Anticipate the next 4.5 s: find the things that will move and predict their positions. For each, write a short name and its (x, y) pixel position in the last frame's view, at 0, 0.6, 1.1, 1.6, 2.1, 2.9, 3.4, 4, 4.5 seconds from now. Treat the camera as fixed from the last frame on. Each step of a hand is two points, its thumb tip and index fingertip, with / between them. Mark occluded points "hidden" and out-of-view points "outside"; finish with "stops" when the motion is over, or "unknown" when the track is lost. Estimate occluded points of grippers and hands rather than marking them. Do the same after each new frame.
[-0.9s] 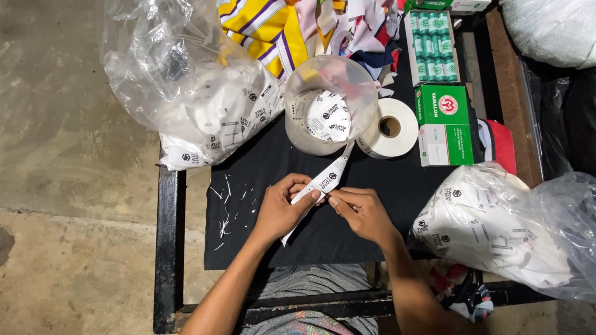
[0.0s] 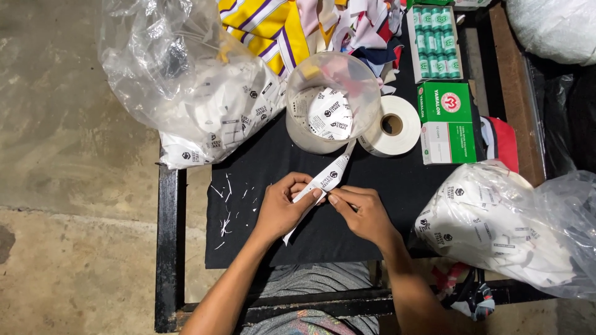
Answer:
left hand: (320, 192)/(315, 183) (320, 194)/(316, 185) (321, 195)/(316, 187) (321, 195)/(317, 187) (322, 197)/(319, 189) (324, 197)/(324, 183) stops

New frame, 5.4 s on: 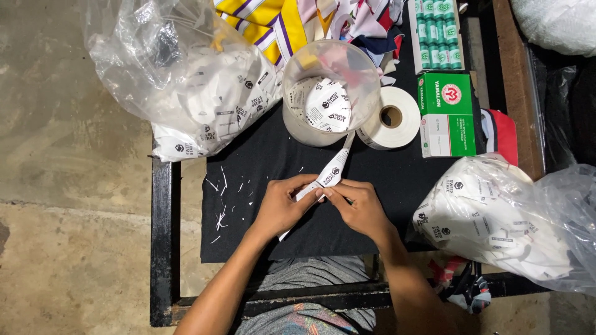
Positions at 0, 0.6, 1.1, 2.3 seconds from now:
white printed label ribbon: (337, 167) (337, 166) (363, 148) (363, 148)
left hand: (320, 191)/(324, 177) (321, 191)/(325, 177) (319, 188)/(320, 171) (314, 180)/(311, 171)
right hand: (328, 187)/(315, 190) (329, 187)/(314, 185) (331, 183)/(326, 167) (336, 183)/(326, 167)

